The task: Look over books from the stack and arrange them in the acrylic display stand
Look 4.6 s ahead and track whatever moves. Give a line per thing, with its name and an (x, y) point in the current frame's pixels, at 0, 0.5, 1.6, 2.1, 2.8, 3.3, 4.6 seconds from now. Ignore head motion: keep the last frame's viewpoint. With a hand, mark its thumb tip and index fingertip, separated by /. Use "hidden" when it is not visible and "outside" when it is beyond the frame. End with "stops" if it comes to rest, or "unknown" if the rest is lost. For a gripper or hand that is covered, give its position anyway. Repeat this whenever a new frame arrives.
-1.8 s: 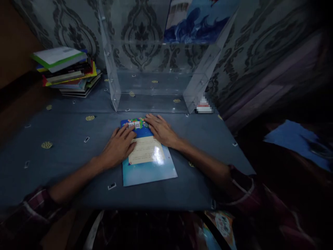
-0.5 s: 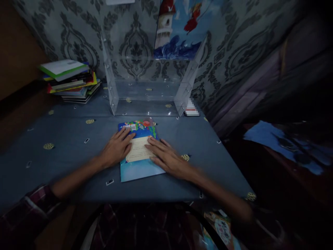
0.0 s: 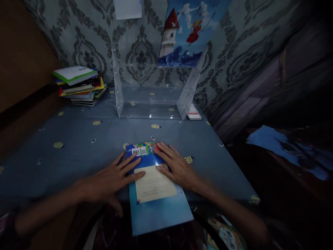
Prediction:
blue picture book with cartoon carp cover: (154, 181) (159, 183) (142, 139) (141, 140) (125, 143) stops
left hand: (125, 207)/(146, 172) (134, 186)/(143, 171) (130, 128)/(128, 127) (129, 132)/(127, 126) (129, 127)/(135, 123) (150, 154)/(146, 148) (148, 153)/(146, 149)
right hand: (157, 165)/(152, 148) (201, 190)/(174, 176) (154, 133)/(157, 140) (153, 135)/(157, 142) (130, 166)/(127, 163) (162, 126)/(156, 126) (154, 151)/(151, 149)

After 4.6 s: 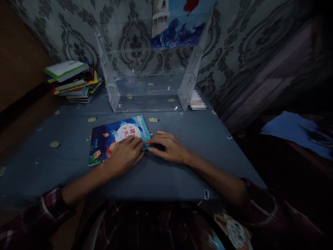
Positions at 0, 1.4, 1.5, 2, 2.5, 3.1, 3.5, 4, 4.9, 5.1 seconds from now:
blue picture book with cartoon carp cover: (120, 140) (118, 139) (117, 139) (117, 140) (119, 139) (129, 137) stops
left hand: (144, 150)/(142, 146) (105, 169)/(108, 166) (104, 168)/(108, 167) (103, 167)/(106, 170) (102, 146)/(103, 139) (124, 126)/(123, 125) (134, 132)/(139, 126) (135, 133)/(139, 126) (104, 123)/(112, 118) (105, 122)/(112, 119)
right hand: (148, 148)/(146, 145) (149, 134)/(145, 134) (149, 136)/(142, 136) (144, 143)/(137, 144) (144, 140)/(138, 136) (152, 154)/(146, 152) (157, 128)/(151, 125) (158, 162)/(148, 154) (106, 140)/(103, 131) (100, 161)/(94, 153)

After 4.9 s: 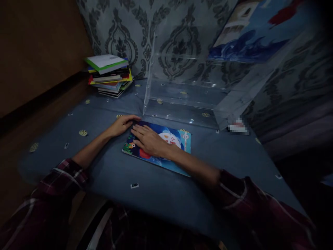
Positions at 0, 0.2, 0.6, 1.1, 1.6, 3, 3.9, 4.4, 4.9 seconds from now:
blue picture book with cartoon carp cover: (158, 144) (158, 144) (160, 146) (177, 151) (174, 150) (172, 143) (173, 146) (176, 146) (178, 148)
left hand: (132, 123)/(140, 120) (133, 122)/(140, 120) (138, 126)/(142, 124) (149, 166)/(144, 165) (164, 152)/(164, 143) (194, 180)/(199, 170) (162, 135)/(160, 121) (159, 129)/(160, 129) (163, 125)/(167, 131)
right hand: (132, 141)/(129, 131) (125, 163)/(119, 152) (136, 166)/(122, 163) (183, 181)/(182, 193) (191, 153)/(185, 143) (186, 132)/(183, 125) (188, 148)/(184, 140) (186, 147)/(193, 130) (197, 144)/(180, 138)

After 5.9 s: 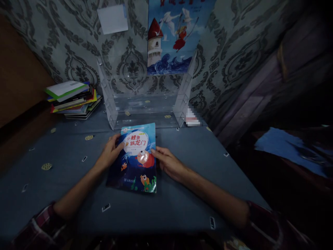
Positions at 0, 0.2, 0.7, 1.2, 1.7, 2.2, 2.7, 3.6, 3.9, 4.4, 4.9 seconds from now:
blue picture book with cartoon carp cover: (135, 156) (135, 157) (129, 167) (127, 167) (127, 166) (127, 166) (127, 166) (127, 166) (127, 166) (125, 167) (124, 160)
left hand: (125, 142)/(123, 135) (131, 148)/(131, 139) (145, 159)/(144, 148) (136, 146)/(136, 138) (143, 149)/(148, 142) (151, 157)/(159, 152) (150, 159)/(158, 154) (138, 170)/(152, 168) (129, 183)/(149, 183) (123, 213)/(141, 209) (141, 197)/(150, 186)
right hand: (148, 149)/(142, 152) (148, 151)/(144, 155) (143, 172)/(144, 186) (152, 159)/(149, 160) (152, 161)/(147, 152) (161, 160)/(154, 153) (162, 162)/(154, 154) (160, 153)/(153, 146) (160, 154)/(153, 147) (160, 154)/(152, 147) (148, 146)/(145, 138)

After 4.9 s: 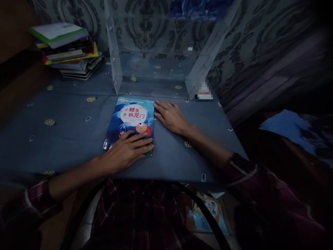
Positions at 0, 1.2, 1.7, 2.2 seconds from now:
left hand: (146, 155)/(154, 148) (131, 163)/(145, 157) (107, 165)/(123, 155) (103, 155)/(118, 153)
right hand: (155, 114)/(152, 106) (159, 164)/(146, 155) (158, 165)/(148, 157) (148, 157)/(141, 148)

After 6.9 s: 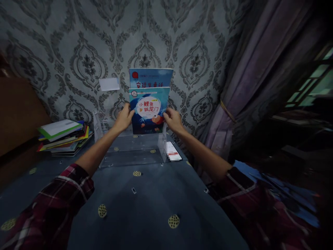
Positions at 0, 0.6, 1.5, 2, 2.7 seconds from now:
left hand: (133, 111)/(133, 107) (134, 112)/(133, 117) (133, 112)/(134, 118) (133, 114)/(134, 119) (134, 117)/(132, 116)

